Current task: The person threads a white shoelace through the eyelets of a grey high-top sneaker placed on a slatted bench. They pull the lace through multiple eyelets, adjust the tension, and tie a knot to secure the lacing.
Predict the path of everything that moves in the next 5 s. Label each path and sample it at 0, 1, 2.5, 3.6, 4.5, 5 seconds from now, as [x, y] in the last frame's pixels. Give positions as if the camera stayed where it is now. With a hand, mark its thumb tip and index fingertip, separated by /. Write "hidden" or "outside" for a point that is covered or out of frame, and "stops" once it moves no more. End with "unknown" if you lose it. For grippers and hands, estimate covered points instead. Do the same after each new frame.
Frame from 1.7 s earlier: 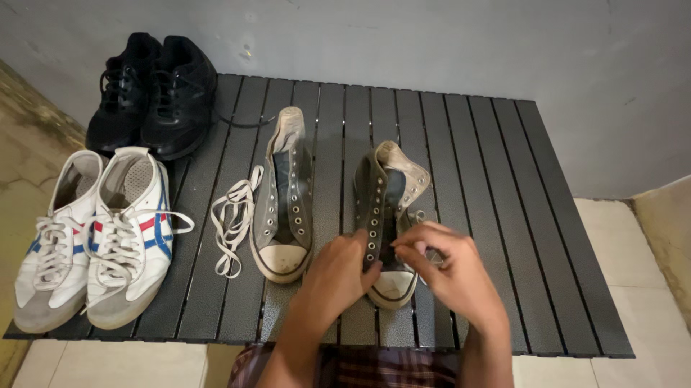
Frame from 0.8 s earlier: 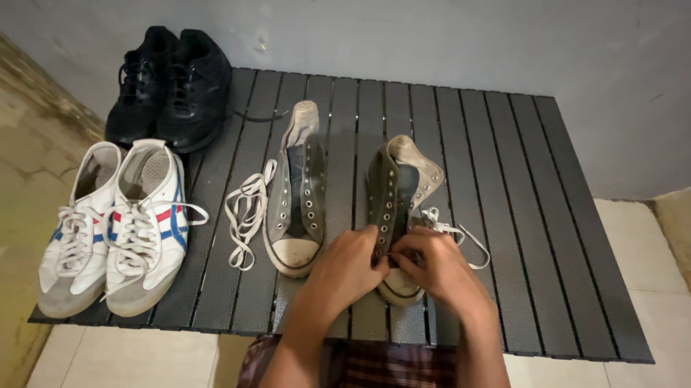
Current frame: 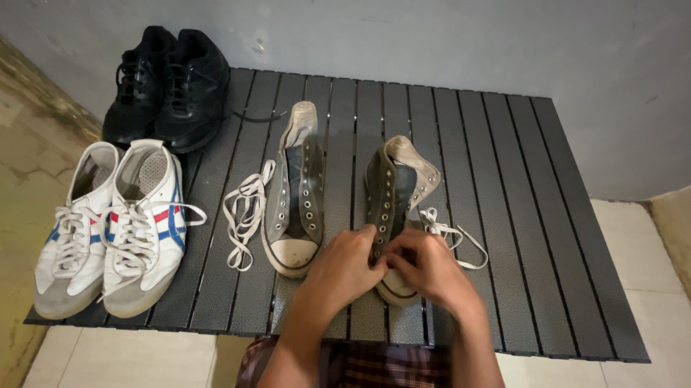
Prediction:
white shoelace: [444, 232] [442, 233] [439, 234] [415, 252] stops
left hand: [384, 263]/[371, 251] [375, 256]/[370, 251] [354, 226]/[355, 229] [370, 249]/[372, 239] [334, 228]/[340, 230] [364, 250]/[366, 232]
right hand: [393, 263]/[390, 258] [389, 261]/[387, 260] [383, 253]/[381, 247] [420, 253]/[413, 248] [411, 272]/[415, 259] [417, 262]/[415, 253]

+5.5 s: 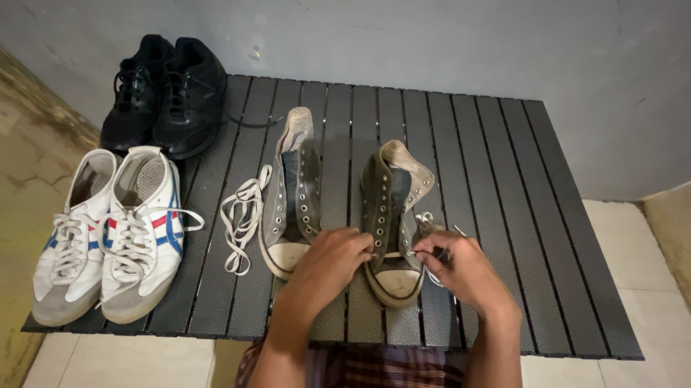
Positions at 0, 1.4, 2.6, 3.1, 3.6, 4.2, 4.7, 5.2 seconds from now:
left hand: [371, 259]/[370, 257] [328, 224]/[329, 230] [365, 251]/[364, 249] [348, 234]/[348, 233] [332, 226]/[333, 230] [369, 260]/[372, 240] [365, 254]/[366, 247] [346, 235]/[348, 235]
right hand: [419, 260]/[414, 254] [448, 236]/[439, 233] [429, 256]/[421, 250] [429, 260]/[421, 250] [434, 256]/[430, 250] [428, 265]/[422, 257] [414, 258]/[409, 252] [415, 259]/[410, 253]

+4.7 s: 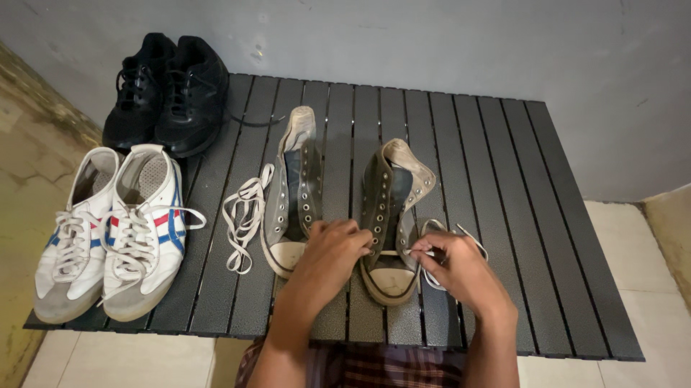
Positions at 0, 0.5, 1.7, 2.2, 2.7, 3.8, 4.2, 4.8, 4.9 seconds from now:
white shoelace: [407, 252] [406, 252] [401, 254] [397, 253] stops
left hand: [367, 254]/[368, 247] [348, 235]/[350, 235] [372, 259]/[373, 240] [369, 251]/[367, 247] [347, 236]/[346, 239] [367, 241]/[365, 226] [370, 256]/[369, 248] [361, 242]/[359, 243] [357, 241]/[354, 243]

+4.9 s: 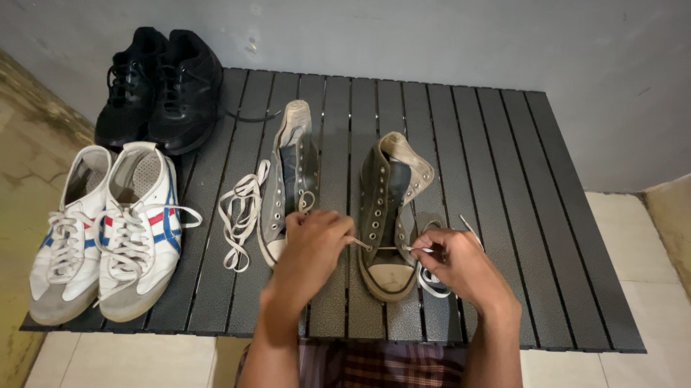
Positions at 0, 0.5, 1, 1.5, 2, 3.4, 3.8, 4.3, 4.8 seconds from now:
white shoelace: [389, 248] [383, 247] [382, 247] [382, 247] [383, 247] [414, 244] stops
left hand: [353, 236]/[351, 239] [343, 229]/[342, 230] [345, 231]/[342, 230] [331, 225]/[331, 228] [329, 223]/[329, 226] [379, 227]/[402, 214] [386, 228]/[402, 215] [393, 238]/[410, 213] [396, 238]/[395, 197]
right hand: [417, 259]/[413, 251] [418, 259]/[414, 252] [401, 263]/[415, 257] [406, 263]/[416, 257] [408, 264]/[416, 256] [450, 232]/[444, 220] [434, 232]/[428, 220] [412, 240]/[416, 223] [428, 241]/[428, 227]

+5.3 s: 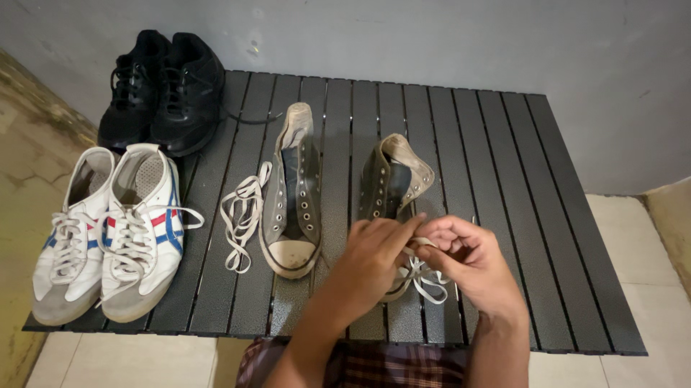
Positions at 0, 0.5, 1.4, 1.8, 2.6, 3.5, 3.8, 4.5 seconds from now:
white shoelace: [419, 252] [413, 234] [414, 224] [422, 242] [419, 242] [401, 228] [402, 230] [421, 248]
left hand: [405, 252]/[422, 219] [373, 223]/[380, 222] [344, 216]/[349, 209] [391, 260]/[391, 212] [412, 243]/[410, 247] [339, 209]/[338, 207] [357, 221]/[353, 206] [409, 249]/[406, 238]
right hand: [423, 253]/[419, 238] [453, 247]/[448, 236] [498, 226]/[493, 225] [462, 227]/[456, 231] [435, 230]/[427, 242] [454, 233]/[444, 231] [447, 238]/[439, 234] [435, 242]/[427, 242]

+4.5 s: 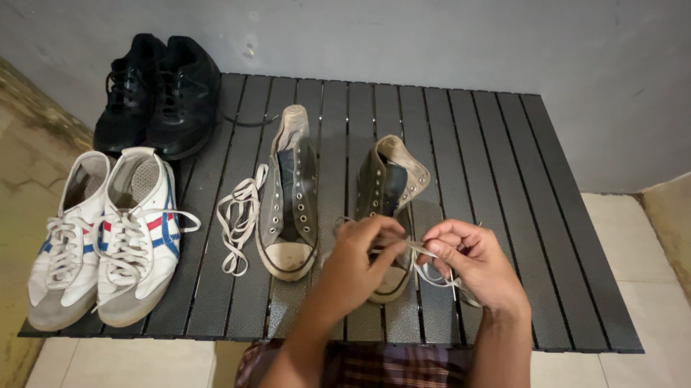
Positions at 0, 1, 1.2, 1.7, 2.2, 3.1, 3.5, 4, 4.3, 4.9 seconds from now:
white shoelace: [416, 249] [387, 227] [386, 228] [374, 239] [399, 232] [380, 236] [388, 237] [397, 242] [400, 255] [397, 247]
left hand: [404, 250]/[402, 240] [332, 216]/[329, 216] [344, 222]/[340, 214] [427, 261]/[412, 263] [394, 233]/[397, 240] [419, 249]/[411, 258] [417, 265]/[407, 270] [401, 289]/[392, 295] [376, 295]/[367, 304] [384, 285]/[369, 261]
right hand: [430, 243]/[422, 243] [456, 233]/[448, 234] [453, 236]/[444, 235] [426, 248]/[419, 247] [442, 235]/[428, 240] [421, 217]/[398, 220] [430, 212]/[409, 217] [446, 206]/[425, 212] [448, 207]/[427, 214] [450, 207]/[430, 218]

